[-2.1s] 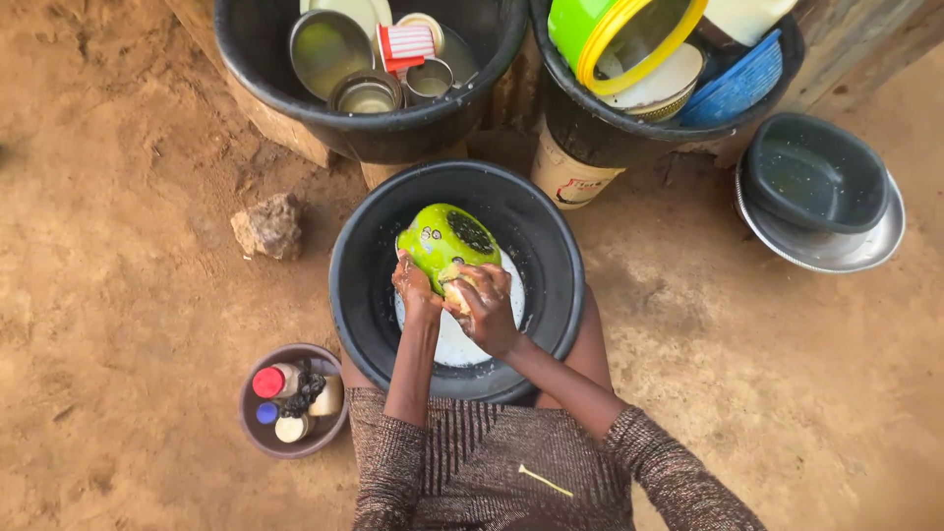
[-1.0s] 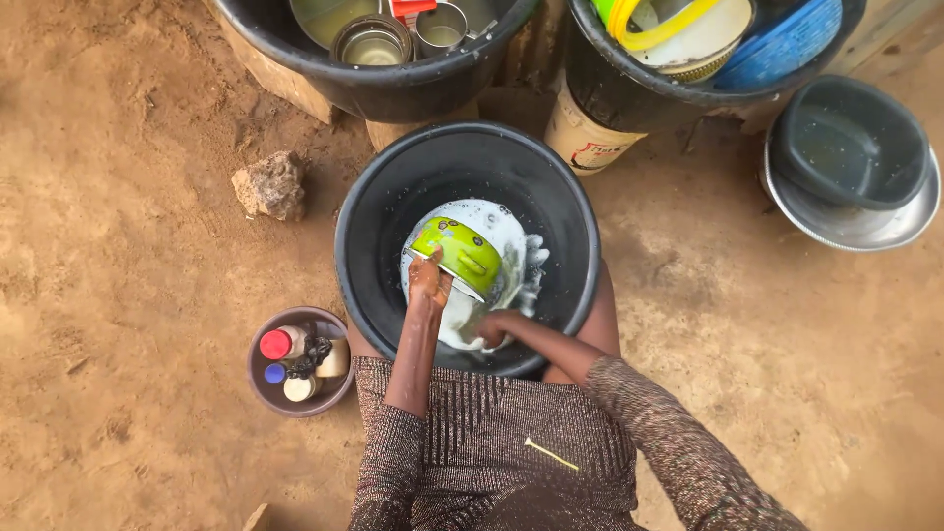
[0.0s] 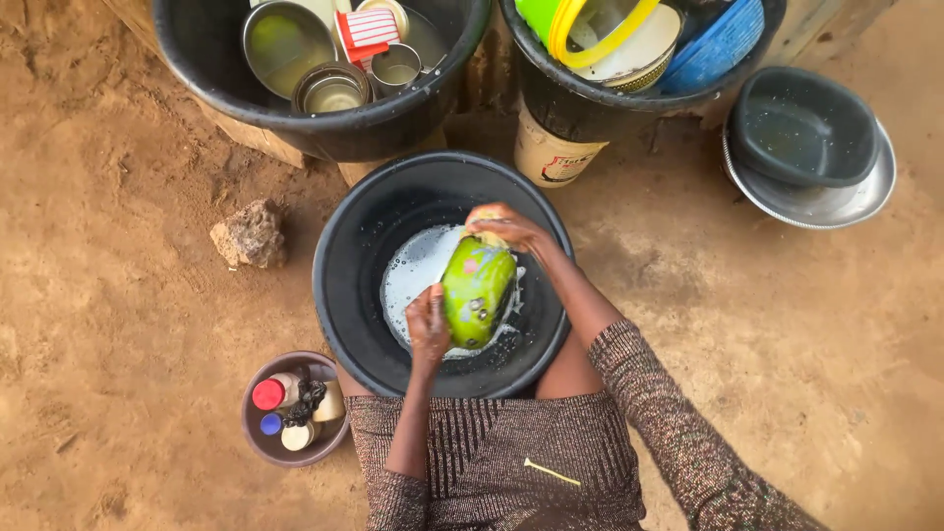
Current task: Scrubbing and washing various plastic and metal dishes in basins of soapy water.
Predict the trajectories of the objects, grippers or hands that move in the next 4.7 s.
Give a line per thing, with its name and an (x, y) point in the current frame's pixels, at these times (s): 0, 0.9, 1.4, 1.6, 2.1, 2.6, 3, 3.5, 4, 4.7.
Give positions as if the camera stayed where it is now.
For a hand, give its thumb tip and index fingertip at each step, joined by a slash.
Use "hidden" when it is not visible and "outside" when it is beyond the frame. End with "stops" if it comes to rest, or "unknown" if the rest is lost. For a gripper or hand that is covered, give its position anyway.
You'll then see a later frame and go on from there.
green enamel pot with white inside: (478, 291) (444, 267) (447, 276) (448, 276) (458, 276) (451, 271) (469, 289) (443, 268) (467, 272) (492, 265)
yellow sponge: (488, 229) (492, 243) (456, 293) (456, 295) (469, 252) (480, 259) (443, 236) (477, 264) (450, 305) (453, 247)
left hand: (436, 284)/(449, 295) (386, 261)/(427, 260) (413, 276)/(403, 261) (407, 266)/(399, 256) (417, 266)/(410, 258) (413, 270)/(394, 257) (429, 271)/(418, 251) (404, 266)/(380, 254) (419, 268)/(405, 256) (426, 269)/(438, 260)
right hand: (471, 226)/(467, 226) (479, 243)/(480, 236) (443, 293)/(445, 273) (458, 315)/(452, 306) (458, 272)/(450, 254) (476, 281)/(476, 274) (458, 248)/(442, 229) (468, 282)/(480, 257) (470, 315)/(454, 302) (442, 263)/(444, 243)

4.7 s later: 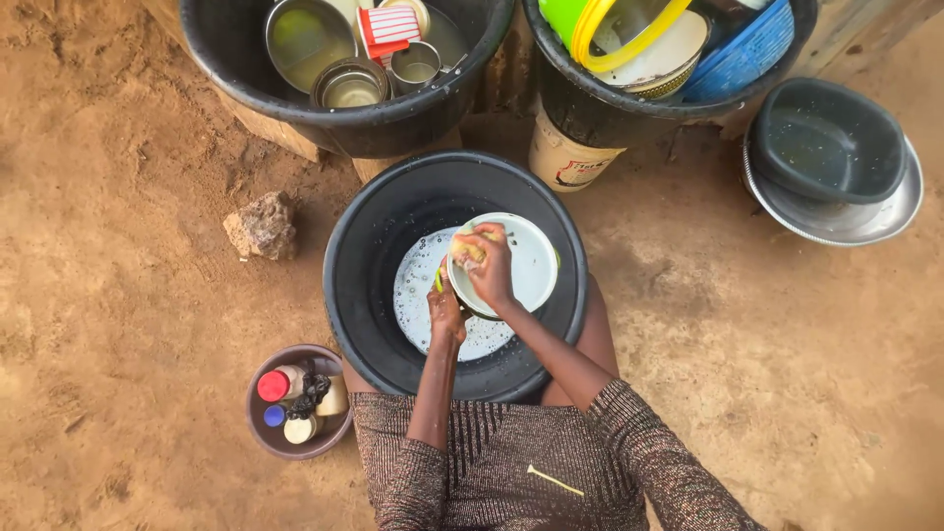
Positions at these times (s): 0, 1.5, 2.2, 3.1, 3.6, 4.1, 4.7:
green enamel pot with white inside: (504, 265) (475, 259) (488, 261) (575, 165) outside (704, 20) (702, 25)
yellow sponge: (468, 246) (473, 306) (485, 321) stops
left hand: (439, 268)/(451, 259) (447, 265)/(438, 251) (495, 293)/(484, 271) (430, 257)/(440, 253) (440, 275)/(449, 272) (443, 281)/(451, 279) (459, 286)/(463, 281)
right hand: (455, 262)/(458, 242) (475, 315)/(453, 301) (499, 271)/(508, 245) (599, 201)/(613, 196) (695, 49)/(703, 68) (625, 116)/(658, 79) (465, 307)/(461, 275)

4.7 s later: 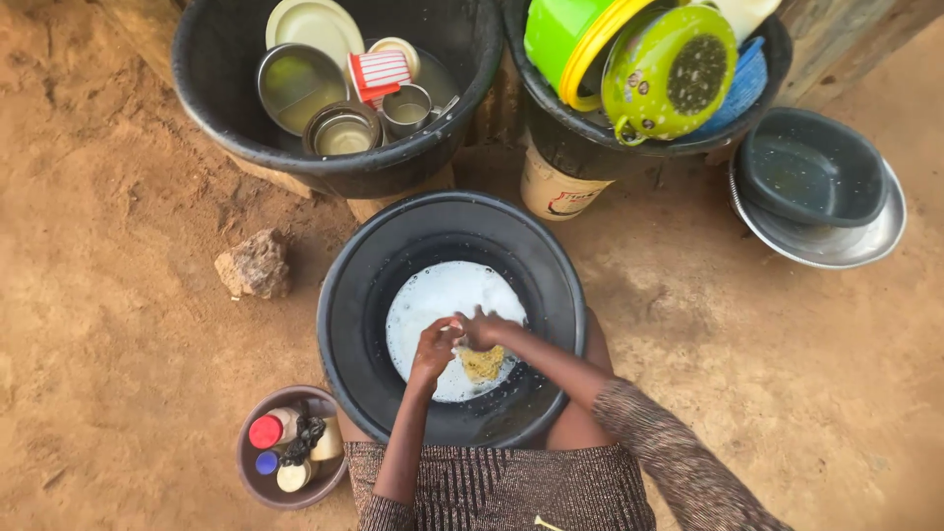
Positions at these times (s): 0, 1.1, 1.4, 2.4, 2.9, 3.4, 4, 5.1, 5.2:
yellow sponge: (481, 360) (481, 360) (481, 360) (481, 360) (512, 304) (502, 333) (482, 249) (503, 257) (505, 257)
red and white striped plastic cup: (379, 74) (402, 85) (397, 96) (419, 78) (448, 211) (479, 260) (496, 306) (473, 254) (461, 242)
left hand: (455, 328)/(459, 322) (389, 102)/(378, 94) (386, 93)/(379, 96) (379, 58)/(390, 59) (403, 212)/(414, 210) (459, 249)/(454, 243) (486, 299)/(483, 291) (428, 264)/(436, 257) (421, 263)/(430, 245)
right hand: (462, 347)/(457, 313) (457, 344)/(445, 303) (456, 350)/(442, 306) (451, 351)/(435, 306) (485, 328)/(482, 319) (497, 339)/(474, 331) (474, 244)/(472, 242) (494, 238)/(485, 228) (497, 247)/(494, 236)

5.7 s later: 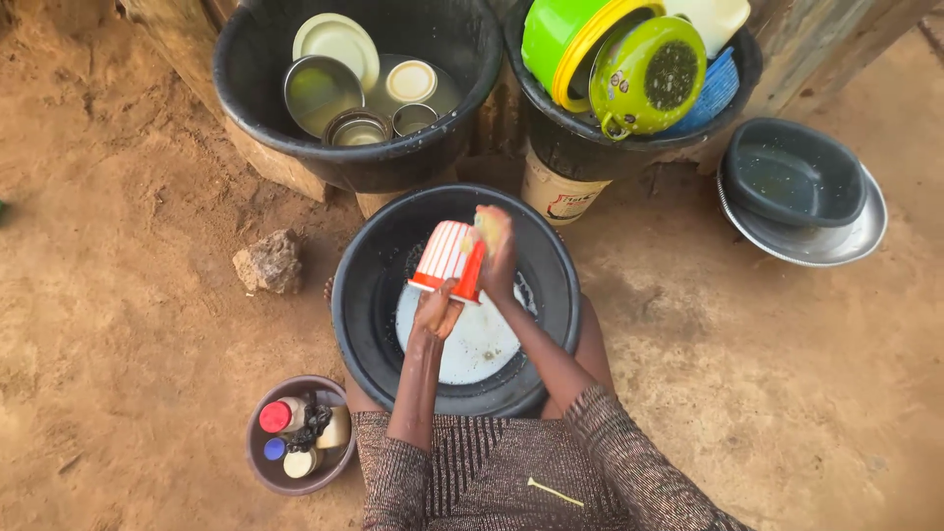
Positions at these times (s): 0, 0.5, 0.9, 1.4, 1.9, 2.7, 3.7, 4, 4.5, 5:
yellow sponge: (485, 230) (471, 251) (453, 239) (444, 264) (466, 243) (502, 275) (490, 382) (466, 299) (471, 272) (480, 265)
red and white striped plastic cup: (450, 260) (450, 266) (459, 278) (445, 283) (459, 283) (459, 274) (438, 281) (441, 280) (444, 271) (454, 286)
left hand: (457, 280)/(453, 255) (455, 286)/(447, 255) (462, 297)/(452, 269) (462, 297)/(452, 278) (456, 310)/(449, 283) (463, 304)/(464, 284) (431, 285)/(432, 272) (439, 284)/(439, 272) (453, 287)/(439, 271) (466, 291)/(461, 280)
right hand: (474, 239)/(480, 211) (461, 269)/(459, 261) (434, 254)/(437, 243) (430, 263)/(438, 246) (461, 238)/(454, 245) (484, 232)/(483, 236) (479, 388)/(463, 384) (457, 304)/(454, 283) (465, 282)/(475, 250) (467, 273)/(478, 255)

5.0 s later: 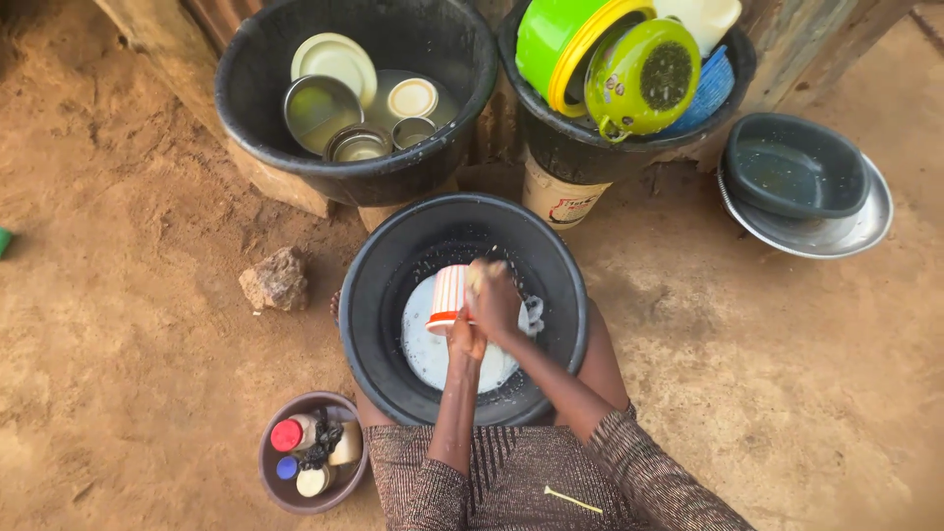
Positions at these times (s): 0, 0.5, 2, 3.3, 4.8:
yellow sponge: (478, 276) (478, 266) (484, 298) (459, 322) (443, 287)
red and white striped plastic cup: (454, 298) (450, 310) (477, 338) (449, 309) (447, 331)
left hand: (466, 302)/(461, 291) (462, 313)/(463, 307) (436, 298)/(455, 326) (429, 321)/(421, 304) (430, 301)/(431, 294)
right hand: (465, 285)/(475, 266) (470, 267)/(485, 257) (481, 317)/(472, 299) (468, 333)/(448, 314) (452, 312)/(450, 277)

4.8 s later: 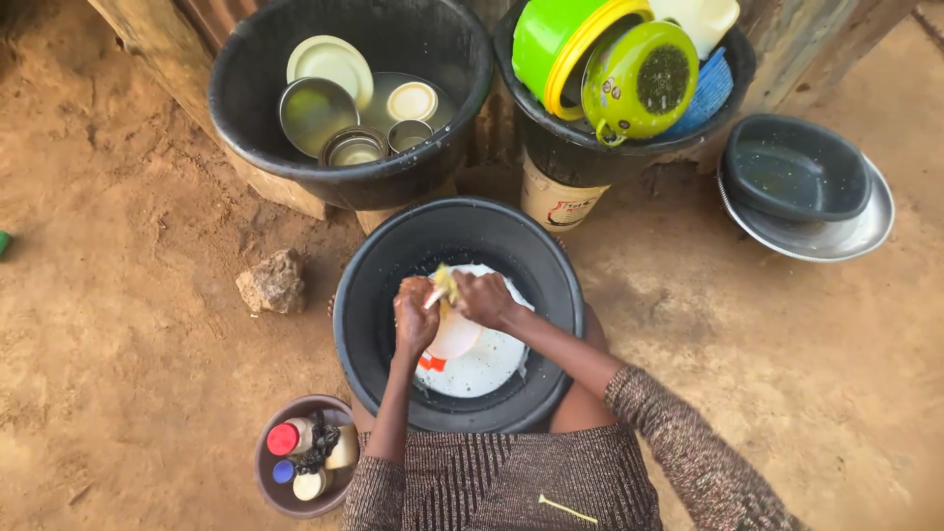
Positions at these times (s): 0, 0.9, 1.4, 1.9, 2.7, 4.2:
yellow sponge: (445, 283) (441, 297) (444, 301) hidden hidden (478, 319)
red and white striped plastic cup: (450, 327) (469, 333) (444, 289) (469, 296) (478, 290) (486, 318)
left hand: (433, 298)/(434, 290) (444, 300)/(448, 288) (418, 274)/(410, 292) (446, 284)/(441, 289) (448, 274)/(442, 281) (460, 296)/(450, 308)
right hand: (455, 308)/(453, 273) (454, 309)/(451, 283) (457, 314)/(454, 285) (449, 314)/(439, 293) (458, 302)/(454, 285) (466, 331)/(464, 305)

